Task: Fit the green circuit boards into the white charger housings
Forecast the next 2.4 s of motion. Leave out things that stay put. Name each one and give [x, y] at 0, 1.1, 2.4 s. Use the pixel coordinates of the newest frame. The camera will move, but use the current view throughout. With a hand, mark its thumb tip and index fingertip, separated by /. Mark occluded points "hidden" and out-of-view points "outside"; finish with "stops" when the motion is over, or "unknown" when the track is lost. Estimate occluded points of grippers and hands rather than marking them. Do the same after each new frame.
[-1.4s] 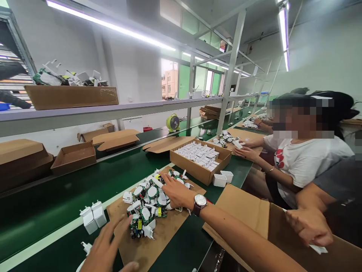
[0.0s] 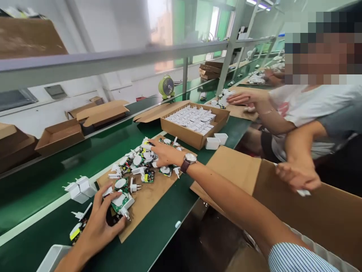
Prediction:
pile of green circuit boards: [136, 172] [150, 163] [151, 165]
left hand: [121, 212]/[121, 195] [137, 193]/[134, 179] [170, 201]/[174, 189]
right hand: [160, 161]/[149, 154] [166, 148]/[160, 130] unknown

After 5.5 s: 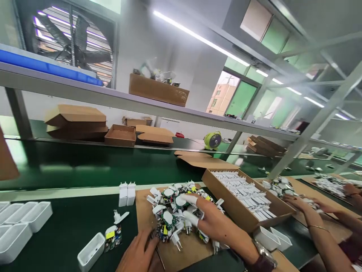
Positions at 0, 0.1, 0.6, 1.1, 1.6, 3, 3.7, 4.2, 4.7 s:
white charger housing: [91, 252] [91, 252] [87, 241] [79, 239] [77, 230] [86, 228] [86, 228] [87, 228] [93, 233]
green circuit board with plug cap: [113, 236] [113, 236] [111, 235] [104, 229] [109, 209] [98, 222] [97, 221] [98, 223] [96, 229]
left hand: [150, 252]/[159, 241] [146, 254]/[156, 244] [87, 247]/[104, 222] [82, 264]/[91, 210] [71, 240]/[90, 208] [81, 235]/[85, 203] [81, 237]/[86, 204] [83, 237]/[87, 205] [90, 242]/[94, 207]
right hand: [189, 216]/[179, 201] [171, 236]/[160, 225] [122, 245]/[104, 231] [118, 234]/[104, 219] [121, 217]/[113, 199] [116, 237]/[99, 216] [114, 232]/[99, 207] [114, 236]/[99, 218] [104, 236]/[96, 218]

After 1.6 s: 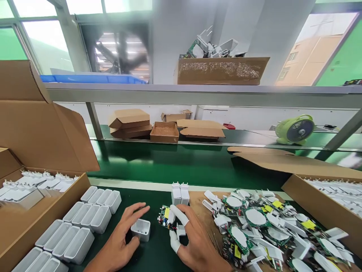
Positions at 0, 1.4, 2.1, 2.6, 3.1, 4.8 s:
white charger housing: [141, 230] [147, 230] [148, 230] [148, 230] [154, 238] [152, 227]
green circuit board with plug cap: [167, 218] [158, 228] [158, 228] [158, 229] [157, 236] hidden
left hand: [137, 239]/[149, 211] [144, 236]/[145, 205] [144, 238]/[146, 206] [146, 238]/[146, 207] [152, 247]/[153, 212] unknown
right hand: [181, 229]/[171, 208] [178, 252]/[159, 224] [176, 246]/[159, 215] [176, 250]/[158, 224] [166, 247]/[157, 225] [160, 243]/[154, 224]

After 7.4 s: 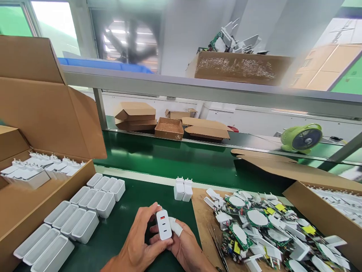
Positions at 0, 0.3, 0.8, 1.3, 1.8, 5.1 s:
white charger housing: [163, 225] [164, 225] [158, 213] [169, 193] [171, 194] [174, 194]
green circuit board with plug cap: hidden hidden [160, 203] [170, 187] hidden hidden
left hand: [165, 235]/[156, 205] [166, 236]/[158, 205] [155, 222]/[154, 199] [171, 198]/[166, 175] [171, 195]/[169, 194] unknown
right hand: [166, 219]/[157, 220] [165, 220]/[155, 220] [173, 219]/[171, 205] [188, 217]/[192, 194] [183, 212]/[190, 192] unknown

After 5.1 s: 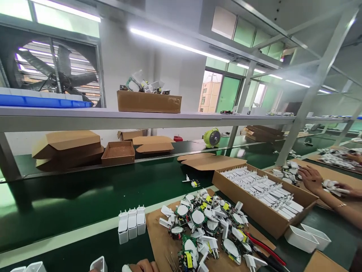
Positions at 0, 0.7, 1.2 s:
white charger housing: hidden [99, 270] outside

